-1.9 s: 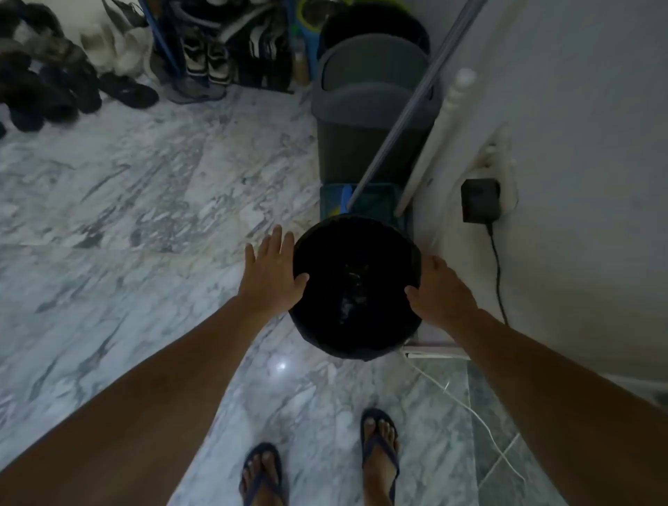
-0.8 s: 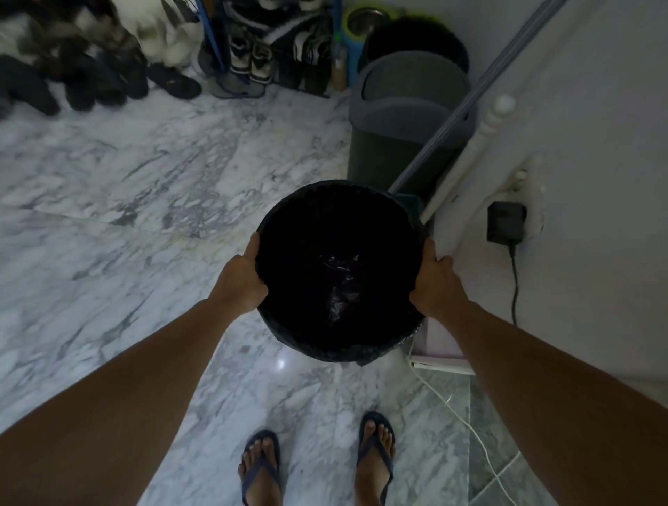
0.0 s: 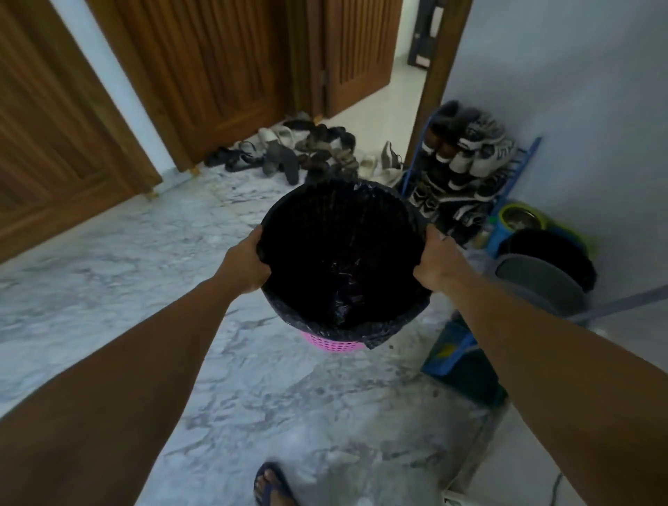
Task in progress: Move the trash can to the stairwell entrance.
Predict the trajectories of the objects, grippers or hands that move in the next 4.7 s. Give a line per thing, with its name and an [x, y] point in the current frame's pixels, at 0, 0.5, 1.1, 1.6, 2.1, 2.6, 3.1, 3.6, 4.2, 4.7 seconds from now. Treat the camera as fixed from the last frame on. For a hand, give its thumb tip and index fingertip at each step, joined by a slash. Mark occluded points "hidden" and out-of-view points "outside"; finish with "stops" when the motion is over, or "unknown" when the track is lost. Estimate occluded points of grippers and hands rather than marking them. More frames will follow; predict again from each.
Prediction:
pink trash can with black liner: [343, 266] [200, 235] outside outside outside outside outside outside outside outside
left hand: [265, 267]/[268, 221] [99, 250]/[101, 211] outside outside outside unknown
right hand: [416, 267]/[429, 226] [270, 208]/[274, 167] [35, 182]/[32, 149] outside outside outside unknown

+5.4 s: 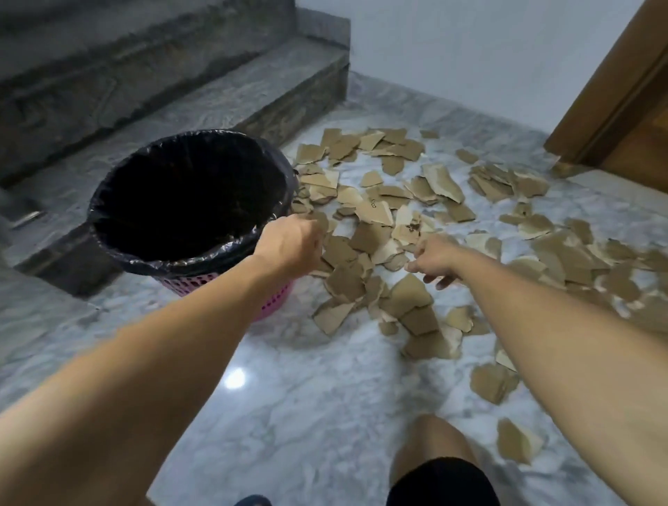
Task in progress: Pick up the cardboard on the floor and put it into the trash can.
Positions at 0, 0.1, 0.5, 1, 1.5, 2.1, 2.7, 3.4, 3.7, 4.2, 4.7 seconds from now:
bunch of corrugated cardboard scraps: hidden [346, 287] [346, 287] [344, 272] [345, 274] [346, 265] [354, 216] [154, 133] [134, 203] [187, 251] hidden
bunch of brown and white cardboard pieces: hidden [412, 302] [412, 302] [406, 284] [406, 250] [400, 255] [430, 224] [298, 108] [221, 163] [236, 228] [236, 228]
left hand: [314, 239]/[309, 241] [330, 250]/[325, 247] [347, 309]/[334, 286] [353, 295]/[325, 269] [352, 289]/[323, 247] [354, 280]/[330, 264] [356, 221]/[347, 217] [176, 134]/[141, 133] [144, 197]/[124, 207] [192, 183]/[182, 201] [371, 252]/[361, 254]
right hand: [405, 268]/[415, 267] [417, 287]/[423, 285] [426, 310]/[451, 320] [395, 294]/[423, 281] [398, 254]/[404, 224] [388, 252]/[408, 238] [420, 216]/[433, 202] [273, 88]/[304, 62] [197, 148]/[224, 128] [261, 166]/[256, 163] [435, 281]/[440, 284]

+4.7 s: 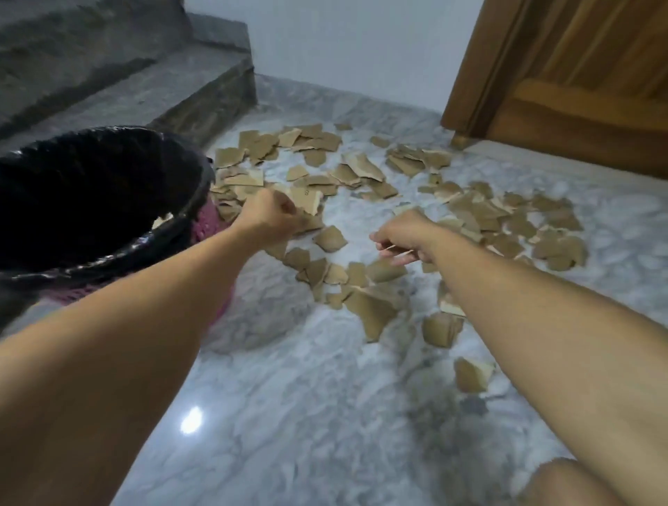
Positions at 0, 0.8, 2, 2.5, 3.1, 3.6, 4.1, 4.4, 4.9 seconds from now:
bunch of brown cardboard scraps: [367, 308] [375, 310] [355, 290] [360, 295] [366, 302] [331, 253] [189, 138] [56, 149] [103, 247]
bunch of mixed torn cardboard scraps: hidden [465, 329] [441, 297] [430, 294] [407, 293] [394, 252] [293, 136] [177, 129] [145, 226]
left hand: [304, 218]/[295, 223] [372, 328]/[377, 294] [358, 300]/[333, 270] [363, 303]/[337, 271] [372, 308]/[365, 290] [325, 256]/[324, 241] [192, 148]/[178, 123] [51, 155]/[29, 140] [107, 193]/[83, 188]
right hand: [371, 238]/[376, 241] [446, 357]/[465, 347] [423, 311]/[459, 288] [434, 309]/[473, 288] [398, 294]/[421, 287] [390, 245]/[412, 231] [282, 135]/[299, 122] [162, 115]/[196, 110] [176, 161]/[187, 159]

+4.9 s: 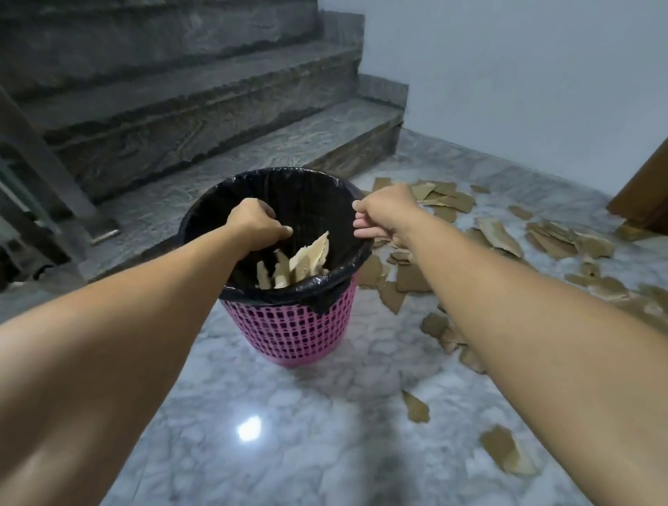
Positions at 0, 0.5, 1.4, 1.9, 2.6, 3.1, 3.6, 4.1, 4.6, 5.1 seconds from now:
bunch of small cardboard scraps: hidden [431, 418] [434, 392] [448, 347] [474, 337] [476, 322] [472, 325] [467, 319] [463, 257] [366, 125]
bunch of cardboard scraps with red print: hidden [544, 380] [523, 371] [528, 354] [514, 357] [513, 345] [505, 350] [493, 355] [498, 309] [417, 161]
left hand: [292, 227]/[274, 218] [442, 281]/[441, 277] [434, 397]/[432, 380] [434, 353]/[437, 355] [470, 355]/[463, 327] [472, 333]/[468, 313] [459, 332]/[468, 303] [452, 329]/[454, 314] [443, 263]/[445, 252] [364, 143]/[346, 110]
right hand: [355, 211]/[359, 210] [506, 323]/[511, 323] [506, 389]/[517, 385] [517, 351]/[532, 341] [499, 350]/[530, 336] [501, 340]/[510, 324] [497, 356]/[509, 309] [496, 364]/[493, 326] [497, 308]/[499, 287] [415, 149]/[427, 134]

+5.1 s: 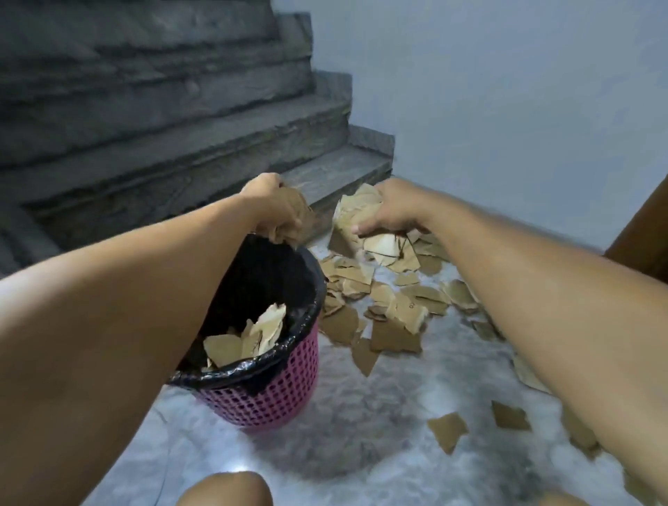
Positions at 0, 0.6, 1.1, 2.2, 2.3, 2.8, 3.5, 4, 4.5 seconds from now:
bunch of cardboard scraps with red print: [371, 230] [252, 341] stops
stack of large brown cardboard pieces: [339, 324] [339, 324] [339, 324] [334, 336] [336, 336] [335, 337] [360, 308] stops
bunch of cardboard pieces with CO lettering: [402, 321] [402, 321] [402, 321] [388, 320] [391, 316] [413, 301] [413, 308] [410, 311] [413, 305]
left hand: [301, 223]/[288, 190] [245, 283]/[211, 263] [341, 239]/[321, 232] [352, 319]/[315, 306] [352, 320]/[312, 309] [349, 309]/[334, 298] [369, 282]/[356, 276] [369, 288]/[347, 263] [370, 286]/[350, 274]
right hand: [349, 231]/[368, 212] [284, 245]/[300, 254] [358, 264]/[366, 268] [382, 321]/[402, 318] [387, 319]/[397, 316] [423, 301]/[418, 288] [411, 304]/[418, 279] [407, 303]/[415, 281] [409, 298]/[417, 276]

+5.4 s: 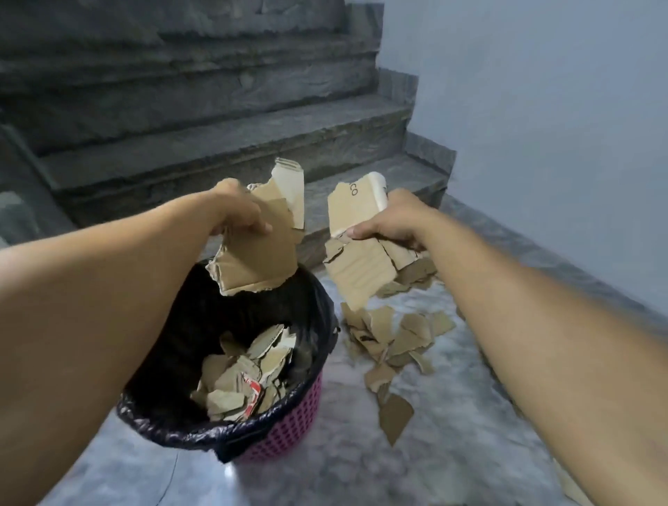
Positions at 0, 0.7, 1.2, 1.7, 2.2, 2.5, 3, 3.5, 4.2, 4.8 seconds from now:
pink trash can with black liner: [235, 365] [235, 365] [252, 311] [245, 294] stops
stack of large brown cardboard pieces: [261, 235] [236, 310] [236, 310] [236, 310] [236, 310] [236, 310] hidden hidden hidden hidden
bunch of cardboard pieces with CO lettering: [362, 238] [284, 294] [284, 294] [284, 294] [284, 294] hidden hidden hidden hidden hidden
bunch of tan cardboard scraps: hidden hidden hidden [368, 329] [368, 329] [368, 329] [370, 327] [388, 330] [395, 359] [413, 355]
bunch of pale cardboard scraps: hidden hidden hidden [409, 337] [409, 337] [409, 337] [406, 336] [452, 321] [466, 353] [466, 353]
long peeled white and tan cardboard piece: [525, 344] [525, 344] [525, 344] [525, 344] [525, 344] [525, 344] [525, 344] [525, 344] [523, 340] [501, 348]
left hand: [273, 232]/[253, 213] [146, 330]/[154, 308] [178, 299]/[165, 274] [295, 267]/[281, 264] [385, 294]/[381, 281] [378, 331]/[364, 326] [384, 330]/[343, 323] [394, 333]/[380, 314] [411, 379]/[362, 362] [414, 372]/[398, 355]
right hand: [345, 235]/[371, 215] [316, 316]/[322, 316] [318, 280]/[321, 280] [349, 271]/[356, 276] [433, 324]/[437, 327] [428, 343]/[435, 350] [406, 362]/[401, 329] [457, 337]/[445, 314] [505, 349]/[540, 346] [494, 354]/[504, 357]

